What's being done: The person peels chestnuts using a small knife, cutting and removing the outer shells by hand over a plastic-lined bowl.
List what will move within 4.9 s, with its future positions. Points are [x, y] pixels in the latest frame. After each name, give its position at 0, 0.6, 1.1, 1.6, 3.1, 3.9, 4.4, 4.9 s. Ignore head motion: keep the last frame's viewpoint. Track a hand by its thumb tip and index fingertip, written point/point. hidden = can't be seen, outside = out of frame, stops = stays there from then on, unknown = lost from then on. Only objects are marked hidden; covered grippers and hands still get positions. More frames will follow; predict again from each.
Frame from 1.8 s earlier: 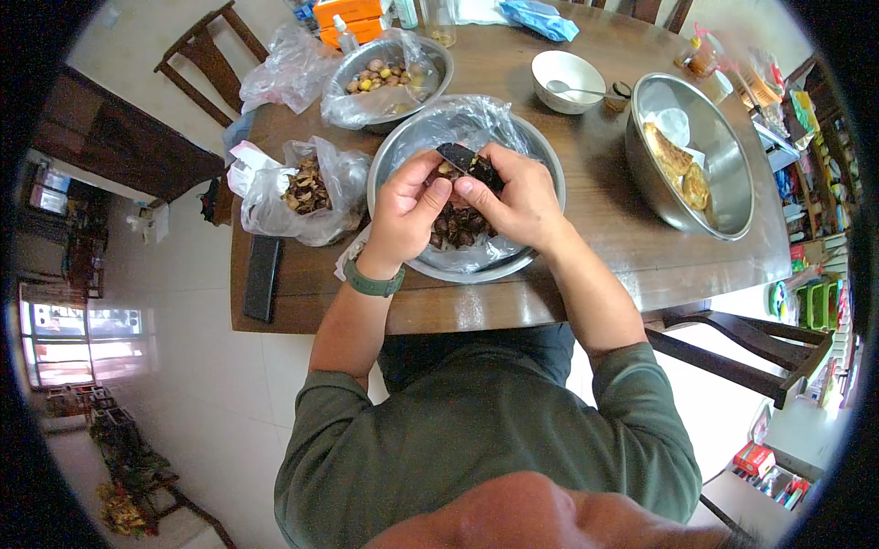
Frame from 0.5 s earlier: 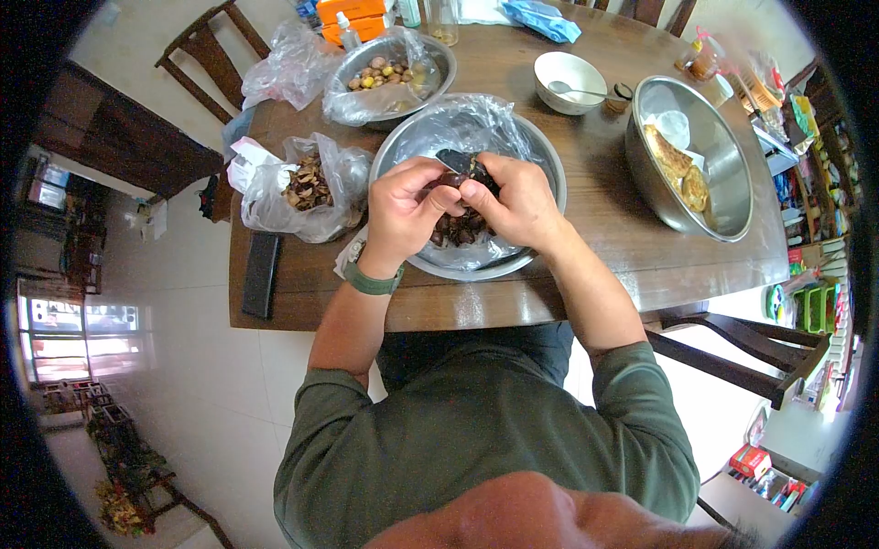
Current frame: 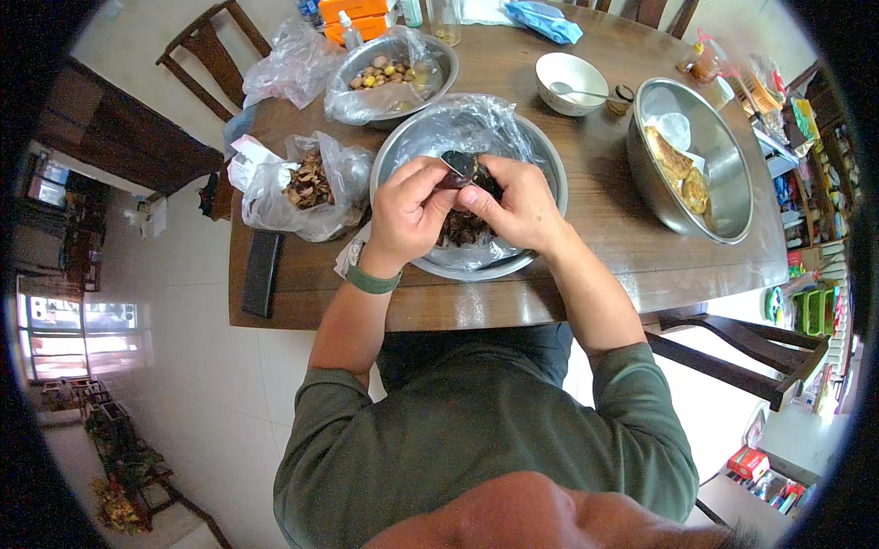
small black knife: [470, 166] [468, 165] [478, 152] [484, 147] [466, 161] stops
chestnut: [453, 180] [451, 179] [445, 166] [438, 158] [452, 172] stops
left hand: [457, 189]/[454, 166] [458, 185]/[454, 168] [452, 171]/[453, 152] [439, 165]/[453, 141] [463, 186]/[459, 160] [462, 183]/[457, 157] unknown
right hand: [457, 196]/[477, 189] [461, 185]/[475, 188] [464, 169]/[477, 179] [482, 156]/[495, 171] [475, 175]/[474, 172] [473, 171]/[478, 177] [473, 172]/[476, 176] [470, 175]/[482, 183]

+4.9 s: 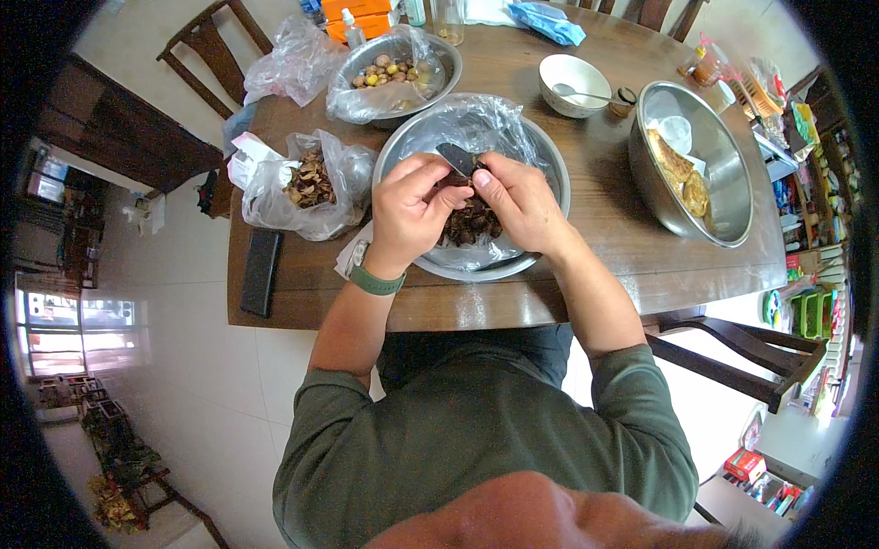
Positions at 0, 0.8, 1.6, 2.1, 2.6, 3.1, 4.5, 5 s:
small black knife: [467, 163] [470, 167] [490, 160] [478, 165] [472, 165] [478, 164] [472, 167] [465, 169]
right hand: [475, 176]/[486, 183] [463, 195]/[476, 189] [466, 193]/[479, 182] [463, 198]/[479, 179] stops

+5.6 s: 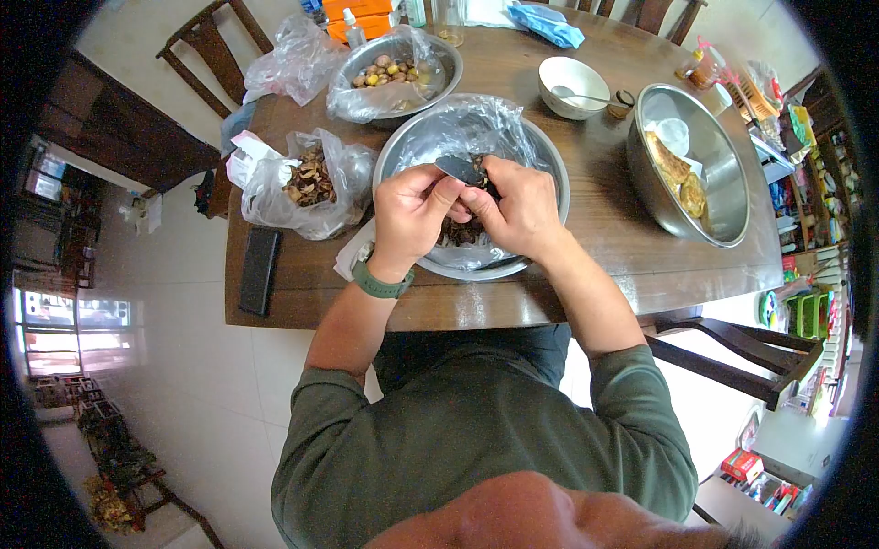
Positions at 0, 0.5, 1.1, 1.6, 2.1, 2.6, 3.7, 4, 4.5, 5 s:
small black knife: [467, 172] [494, 157] [505, 151] [476, 166] [470, 165] [470, 162] [473, 160] [472, 160] [471, 159] [485, 154]
chestnut: [455, 188] [461, 169] [460, 164] [461, 176] [458, 175] [456, 173] [459, 172] [457, 170] [454, 169] [461, 166]
left hand: [460, 179]/[464, 178] [460, 178]/[463, 149] [454, 168]/[465, 151] [450, 176]/[465, 168] [458, 177]/[463, 167] [457, 172]/[463, 165] [456, 181]/[466, 164] [456, 179]/[463, 164] [453, 174]/[463, 163] [448, 165]/[467, 153]
right hand: [459, 193]/[488, 185] [475, 190]/[488, 175] [482, 179]/[492, 167] [461, 193]/[488, 180] [462, 187]/[490, 182] [462, 182]/[492, 181] [463, 184]/[493, 177] stops

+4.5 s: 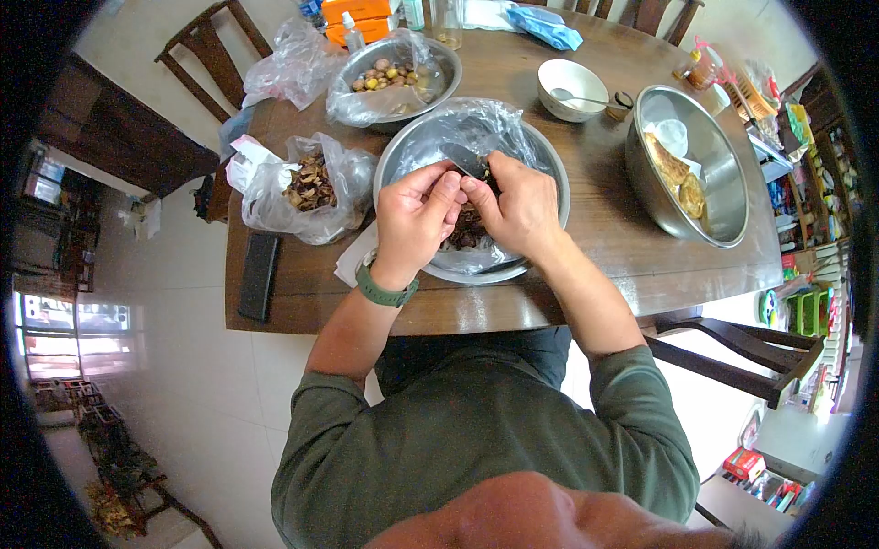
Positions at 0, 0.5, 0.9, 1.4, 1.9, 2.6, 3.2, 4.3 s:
small black knife: [471, 163] [486, 158] [481, 162] [480, 162] [475, 164] [497, 151] [496, 154] [500, 168]
chestnut: [455, 173] [462, 170] [465, 171] [459, 170] [457, 173] [464, 169] [469, 174] [433, 167]
left hand: [454, 178]/[464, 167] [448, 169]/[467, 157] [449, 171]/[465, 159] [455, 174]/[466, 155] [457, 176]/[463, 169] [462, 182]/[460, 152] [468, 190]/[461, 156] [429, 168]/[447, 150]
right hand: [461, 185]/[493, 181] [463, 187]/[498, 178] [465, 184]/[496, 177] [465, 183]/[495, 179] [465, 184]/[494, 184] [481, 179]/[483, 167] [478, 183]/[475, 174] [477, 180]/[478, 182]

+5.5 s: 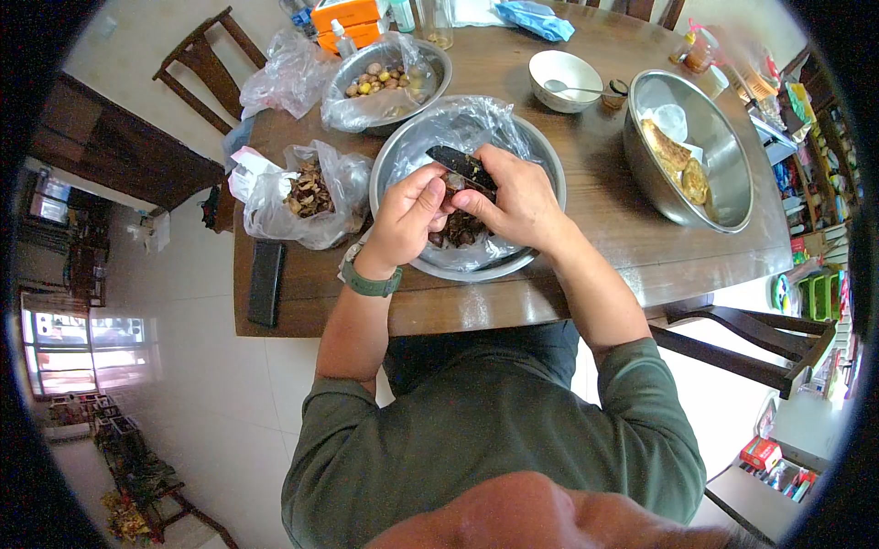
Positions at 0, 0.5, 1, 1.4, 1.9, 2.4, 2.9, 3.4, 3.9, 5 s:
small black knife: [464, 166] [455, 171] [454, 168] [456, 165] [450, 168] [450, 172] [455, 171] [470, 154] [486, 149] [461, 172]
chestnut: [452, 180] [445, 185] [445, 182] [448, 179] [441, 180] [433, 180] [437, 178] [432, 167] [432, 164] [446, 179]
left hand: [435, 180]/[460, 175] [434, 181]/[454, 188] [437, 175]/[455, 164] [442, 180]/[454, 161] [446, 181]/[446, 163] [446, 190]/[443, 179] [439, 176]/[440, 175] [412, 161]/[431, 155] [412, 158]/[434, 144] [433, 176]/[446, 167]
right hand: [454, 197]/[481, 172] [450, 199]/[479, 182] [452, 195]/[477, 179] [454, 193]/[478, 178] [453, 192]/[479, 184] [451, 197]/[476, 189] [451, 196]/[474, 191] [459, 181]/[485, 171] [465, 171]/[492, 165] [453, 199]/[470, 186]

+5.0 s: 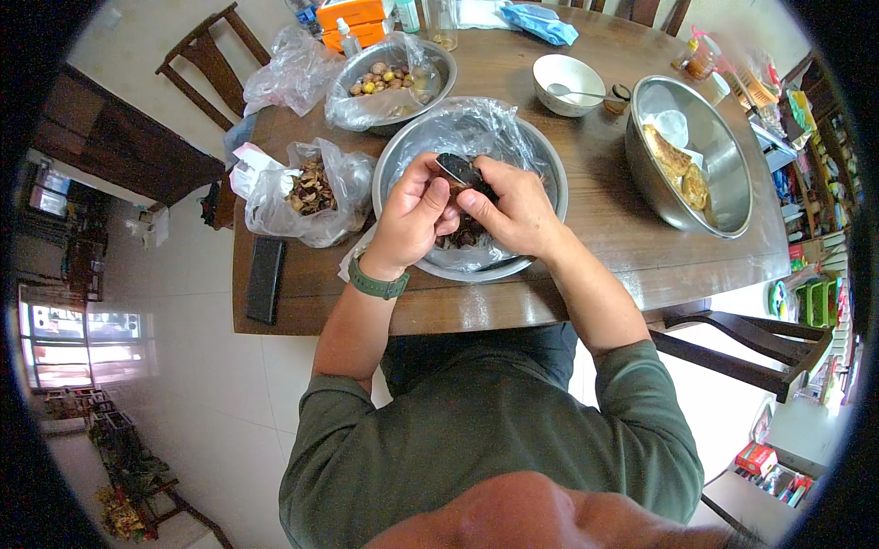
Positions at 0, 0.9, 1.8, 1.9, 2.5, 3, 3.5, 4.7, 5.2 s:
small black knife: [466, 173] [480, 167] [546, 131] [547, 128] [532, 171] [526, 199] [528, 198] [543, 119] [540, 120]
chestnut: [450, 180] [430, 161] hidden hidden hidden hidden hidden hidden hidden
left hand: [438, 176]/[451, 167] [407, 151]/[427, 151] [439, 164]/[438, 158] [419, 135]/[411, 127] [573, 447]/[611, 429] [615, 471]/[614, 441] [635, 449]/[641, 423] [468, 156]/[474, 153] [477, 162]/[476, 145]
right hand: [457, 200]/[474, 187] [463, 197]/[487, 177] [524, 137]/[528, 142] [523, 131]/[528, 135] [515, 130]/[520, 139] [505, 136]/[512, 145] [505, 137]/[512, 144] [518, 126]/[516, 135] [516, 127]/[513, 131]

